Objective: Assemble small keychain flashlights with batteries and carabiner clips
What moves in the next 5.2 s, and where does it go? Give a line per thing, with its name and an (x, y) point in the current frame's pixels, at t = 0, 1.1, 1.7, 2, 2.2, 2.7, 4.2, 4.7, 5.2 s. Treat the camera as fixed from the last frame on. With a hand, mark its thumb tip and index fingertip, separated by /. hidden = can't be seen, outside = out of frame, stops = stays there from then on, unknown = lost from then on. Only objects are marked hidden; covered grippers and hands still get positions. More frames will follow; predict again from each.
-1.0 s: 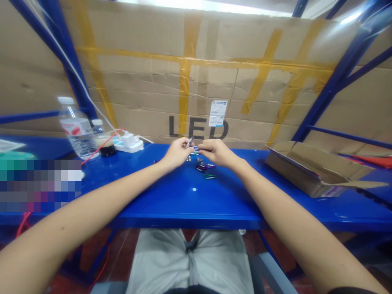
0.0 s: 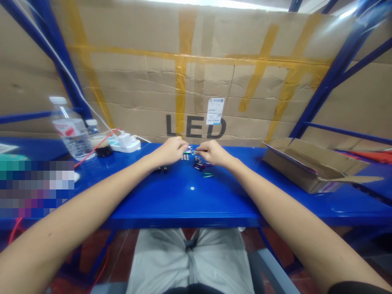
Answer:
left hand: (188, 146)/(189, 151) (192, 150)/(190, 155) (188, 143)/(190, 144) (189, 142)/(190, 141) (190, 141)/(187, 143) (175, 126)/(186, 139) (166, 138)/(190, 129) (166, 142)/(193, 131) (173, 128)/(191, 129)
right hand: (197, 153)/(197, 158) (200, 154)/(197, 158) (198, 145)/(196, 148) (190, 151)/(189, 146) (188, 151)/(189, 147) (194, 148)/(191, 149) (191, 149)/(181, 147) stops

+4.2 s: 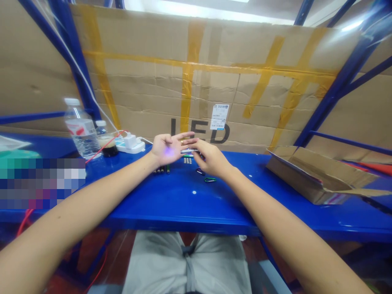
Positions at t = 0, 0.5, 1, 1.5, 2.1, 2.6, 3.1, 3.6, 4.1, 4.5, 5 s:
left hand: (170, 141)/(194, 133) (170, 145)/(197, 135) (177, 131)/(195, 133) (180, 130)/(196, 135) (173, 125)/(196, 135) (173, 125)/(196, 135) (173, 124)/(196, 135) (193, 145)/(192, 146) (188, 151)/(189, 150) (184, 148)/(184, 148) (183, 152)/(185, 153)
right hand: (194, 153)/(185, 150) (193, 153)/(186, 151) (195, 153)/(185, 150) (195, 151)/(188, 147) (196, 149)/(191, 148) (198, 148)/(193, 148) (199, 148)/(194, 149) (200, 148)/(197, 142) (201, 150)/(199, 148) (199, 146)/(196, 146) (199, 151)/(196, 152)

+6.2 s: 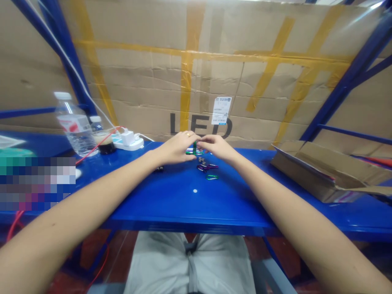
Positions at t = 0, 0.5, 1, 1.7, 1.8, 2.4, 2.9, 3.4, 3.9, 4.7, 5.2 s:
green keychain flashlight: (195, 148) (210, 141) (199, 148) (193, 160) (193, 161) (192, 160) (196, 147) (196, 148) (198, 147) (198, 145) (200, 149)
left hand: (195, 157)/(202, 145) (184, 158)/(186, 161) (181, 161)/(184, 163) (181, 161)/(182, 162) (180, 160)/(182, 163) (182, 157)/(184, 158) (192, 150)/(195, 149) (194, 150)/(195, 149) (195, 150)/(197, 148) (194, 149)/(196, 148) (183, 157)/(183, 160)
right hand: (199, 145)/(196, 146) (205, 144)/(206, 146) (194, 153)/(196, 155) (192, 164)/(195, 165) (192, 164)/(197, 165) (193, 165)/(196, 166) (196, 153)/(192, 151) (195, 153)/(193, 151) (198, 151)/(195, 150) stops

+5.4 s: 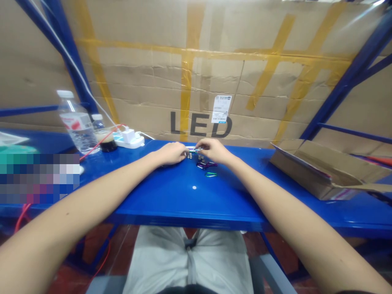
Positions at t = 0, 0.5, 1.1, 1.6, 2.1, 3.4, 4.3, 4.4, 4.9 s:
green keychain flashlight: (200, 148) (199, 150) (199, 150) (199, 150) (201, 152) (194, 154) (192, 151) (190, 158) (191, 158)
left hand: (185, 156)/(186, 158) (184, 158)/(184, 161) (179, 159)/(180, 161) (187, 153)/(188, 154) (196, 152)/(196, 153) (185, 159)/(187, 161) (183, 156)/(185, 157) (184, 156)/(184, 157) (189, 149)/(191, 148)
right hand: (200, 151)/(196, 149) (199, 154)/(193, 152) (197, 155)/(192, 152) (198, 156)/(192, 154) (197, 157)/(193, 156) (194, 162)/(192, 159) (192, 160)/(191, 158) (191, 162)/(190, 160) (191, 164)/(188, 162)

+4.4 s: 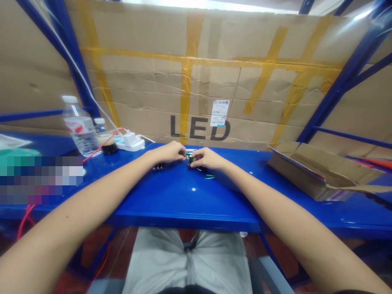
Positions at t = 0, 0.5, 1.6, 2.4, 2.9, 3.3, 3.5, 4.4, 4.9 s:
green keychain flashlight: (190, 161) (190, 160) (190, 160) (189, 158) (189, 152) (191, 143) (193, 145) (193, 148) (194, 149)
flashlight end cap with ring: hidden hidden hidden hidden (204, 159) (200, 143) (198, 144) (198, 149) (197, 149)
left hand: (183, 159)/(184, 160) (188, 152)/(190, 151) (190, 159)/(193, 158) (189, 155)/(191, 153) (192, 147)/(193, 145) (194, 147)/(195, 143) (194, 149)/(196, 146) (196, 150)/(196, 151) (195, 150)/(196, 152)
right hand: (191, 165)/(190, 163) (191, 166)/(188, 164) (190, 167)/(189, 164) (204, 152)/(200, 153) (204, 162)/(205, 163) (201, 143)/(202, 145) (199, 143)/(200, 144) (196, 150)/(199, 153) (196, 152)/(199, 153)

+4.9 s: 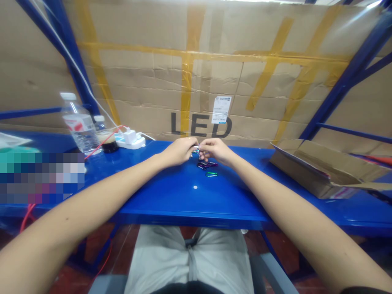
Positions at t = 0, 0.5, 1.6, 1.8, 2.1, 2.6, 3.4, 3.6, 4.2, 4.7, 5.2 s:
green keychain flashlight: (195, 147) (197, 146) (193, 145) (195, 144) (197, 143) (198, 144) (187, 137) (188, 138) (194, 150) stops
green carabiner clip: (211, 175) (211, 175) (211, 175) (211, 175) (211, 175) (211, 175) (211, 175) (210, 174) (205, 153) stops
flashlight end cap with ring: (199, 147) (200, 146) (200, 144) (201, 144) (201, 143) (202, 143) (195, 139) (194, 138) (200, 151) stops
left hand: (197, 147)/(197, 150) (198, 148)/(201, 148) (198, 145)/(198, 142) (196, 145)/(196, 143) (194, 144)/(194, 147) (196, 144)/(196, 149) (192, 138)/(195, 136) (194, 140)/(194, 139) (203, 154)/(206, 151) (200, 151)/(203, 152) (199, 151)/(203, 151)
right hand: (198, 149)/(201, 151) (201, 148)/(205, 149) (198, 145)/(205, 148) (199, 144)/(206, 147) (199, 143)/(207, 146) (200, 143)/(207, 145) (213, 175)/(212, 171) (216, 180)/(213, 177) (204, 157)/(209, 154) (203, 155)/(203, 156) (202, 154)/(202, 153)

